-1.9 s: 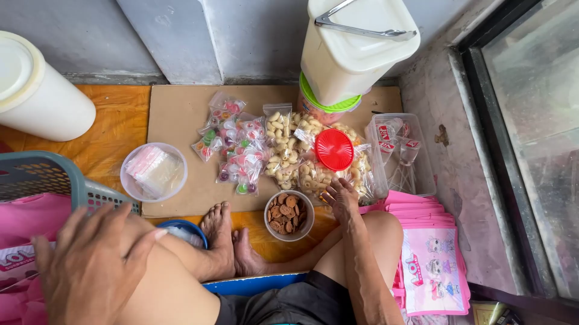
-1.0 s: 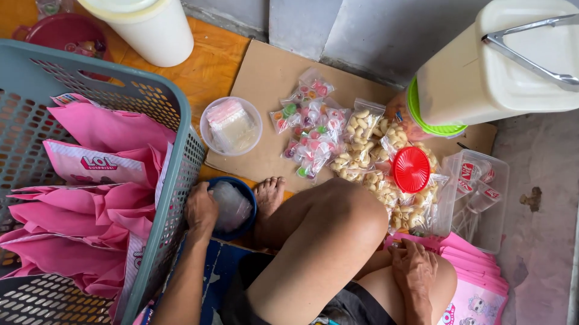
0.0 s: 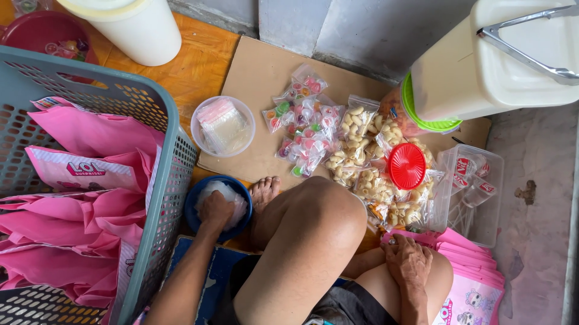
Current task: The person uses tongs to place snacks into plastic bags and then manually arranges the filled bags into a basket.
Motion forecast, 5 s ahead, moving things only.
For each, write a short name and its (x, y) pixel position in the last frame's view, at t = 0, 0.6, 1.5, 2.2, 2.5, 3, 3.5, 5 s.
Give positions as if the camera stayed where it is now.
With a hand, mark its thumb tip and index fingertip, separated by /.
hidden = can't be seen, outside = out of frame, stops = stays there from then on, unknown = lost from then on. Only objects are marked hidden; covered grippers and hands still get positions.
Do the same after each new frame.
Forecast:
metal tongs: (522, 40) (522, 40) (522, 40) (522, 40) (522, 40) (522, 40) (522, 40) (358, 233)
small clear zip bag: hidden (223, 194) (234, 169) (390, 238) (407, 230) (438, 184) (377, 128) (339, 186)
left hand: (232, 204)/(220, 199) (214, 200)/(212, 194) (233, 182)/(196, 160) (391, 228)/(396, 194) (412, 250)/(402, 228) (419, 177)/(390, 182) (370, 118)/(376, 116) (353, 188)/(341, 181)
right hand: (383, 245)/(393, 237) (382, 238)/(392, 237) (404, 231)/(402, 222) (406, 241)/(404, 252) (408, 224)/(413, 241) (454, 181)/(450, 188) (532, 71)/(550, 64) (369, 260)/(384, 235)

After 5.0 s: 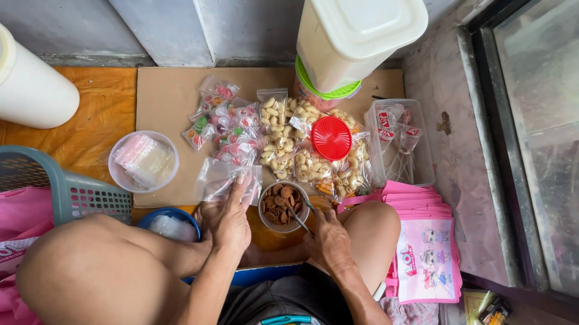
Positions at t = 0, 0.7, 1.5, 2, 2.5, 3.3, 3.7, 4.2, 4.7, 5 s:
metal tongs: (302, 214) (302, 210) (279, 216) (297, 215) (299, 216) (293, 225) (304, 216) (301, 217) (301, 214) (291, 230)
small clear zip bag: (230, 181) (245, 193) (251, 196) (238, 189) (248, 194) stops
left hand: (242, 179)/(232, 176) (261, 187)/(253, 188) (256, 190)/(257, 189) (247, 185)/(249, 185) (249, 188)/(252, 188) (262, 190)/(262, 189) (250, 189)/(251, 185) stops
right hand: (309, 236)/(318, 209) (305, 228)/(311, 227) (285, 240)/(286, 240) (303, 236)/(306, 222) (305, 235)/(309, 220) (290, 239)/(292, 227) (310, 238)/(314, 215) (313, 237)/(311, 217) (312, 235)/(313, 218) (288, 244)/(290, 229)

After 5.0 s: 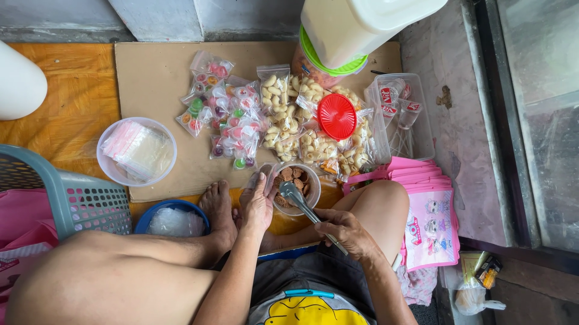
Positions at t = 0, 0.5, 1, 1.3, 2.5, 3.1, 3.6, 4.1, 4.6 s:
metal tongs: (309, 213) (307, 201) (309, 189) (308, 189) (309, 197) (313, 208) (313, 200) (311, 196) (346, 212)
small clear zip bag: (264, 178) (262, 174) (262, 175) (261, 175) (258, 174) (261, 175) (259, 173) (266, 171) (285, 173)
left hand: (266, 172)/(265, 169) (260, 172)/(265, 168) (262, 172)/(265, 169) (261, 172)/(263, 169) (257, 172)/(259, 169) (262, 172)/(260, 169) (264, 170)/(264, 168) (266, 170)/(267, 170) (279, 168)/(290, 163)
right hand: (312, 227)/(310, 212) (311, 220)/(314, 203) (313, 207)/(315, 192) (312, 210)/(315, 194) (313, 214)/(313, 203) (312, 222)/(309, 209) (313, 218)/(315, 203) (307, 215)/(324, 184) (294, 189)/(295, 192)

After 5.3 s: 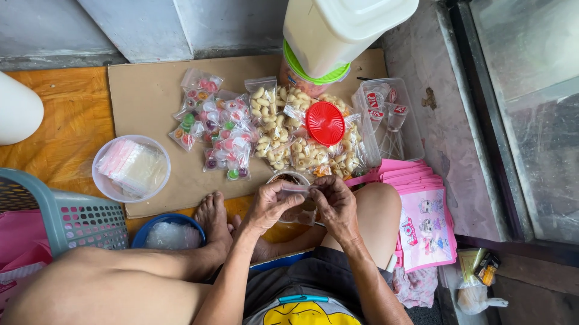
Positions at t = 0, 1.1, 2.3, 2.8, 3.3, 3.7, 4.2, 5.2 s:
left hand: (308, 197)/(306, 186) (305, 194)/(297, 180) (300, 194)/(293, 183) (302, 194)/(292, 180) (303, 199)/(296, 182) (290, 192)/(282, 176) (298, 202)/(294, 185) (285, 189)/(274, 184)
right hand: (311, 192)/(314, 183) (308, 194)/(313, 188) (303, 197)/(310, 190) (309, 197)/(315, 190) (309, 198)/(317, 193) (316, 194)/(324, 191) (301, 204)/(302, 205) (306, 195)/(306, 200)

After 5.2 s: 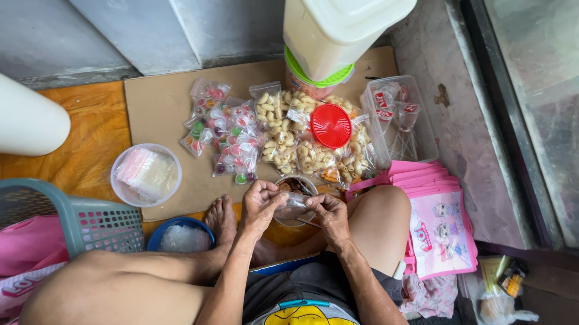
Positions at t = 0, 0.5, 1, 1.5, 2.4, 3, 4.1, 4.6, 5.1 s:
metal tongs: (308, 215) (308, 215) (308, 215) (308, 215) (304, 199) (306, 194) hidden hidden (309, 173)
small clear zip bag: (294, 206) (291, 204) (196, 160) (192, 167) (191, 166) (191, 164) stops
round translucent tub of zip bags: (146, 174) (146, 174) (146, 174) (146, 174) (141, 163) (130, 143) (130, 143) (126, 144) (133, 134)
left hand: (286, 193)/(275, 188) (285, 200)/(277, 193) (155, 159)/(123, 151) (171, 163)/(168, 160) (150, 185)/(147, 189) (185, 163)/(183, 161) (154, 181)/(150, 183) (142, 177)/(115, 169) (162, 196)/(160, 187)
right hand: (307, 199)/(306, 204) (309, 200)/(305, 202) (305, 208)/(297, 201) (303, 202)/(298, 199) (309, 238)/(306, 205) (315, 235)/(316, 203) (318, 232)/(321, 203) (302, 233)/(310, 197) (318, 233)/(334, 202)

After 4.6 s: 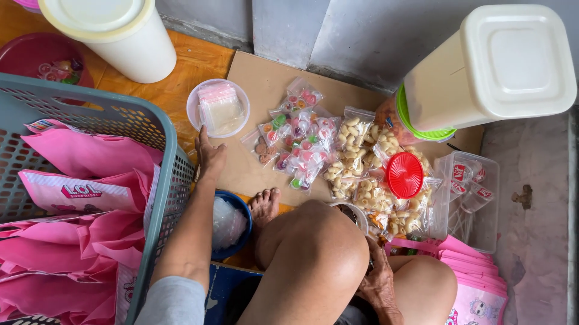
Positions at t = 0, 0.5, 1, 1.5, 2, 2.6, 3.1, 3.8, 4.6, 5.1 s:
metal tongs: hidden (381, 214) (371, 229) (360, 248) (361, 254) (429, 278) (429, 278) (429, 278) (364, 249) (359, 246)
small clear zip bag: hidden hidden (218, 215) (223, 219) (213, 226) (366, 310) (382, 275) (377, 243) (304, 203) (296, 196)
left hand: (222, 145)/(202, 127) (230, 170)/(230, 161) (223, 234)/(219, 223) (213, 220)/(210, 227) (211, 233)/(192, 220) (356, 292)/(343, 293) (376, 296)/(374, 280) (371, 270)/(342, 247) (325, 202)/(323, 193) (316, 198)/(315, 193)
right hand: (347, 267)/(368, 236) (367, 276)/(388, 252) (361, 252)/(377, 236) (362, 277)/(373, 241) (353, 274)/(384, 240) (395, 311)/(395, 317) (377, 284)/(378, 289) (389, 256)/(386, 257) (356, 268)/(367, 247) (354, 266)/(362, 252)

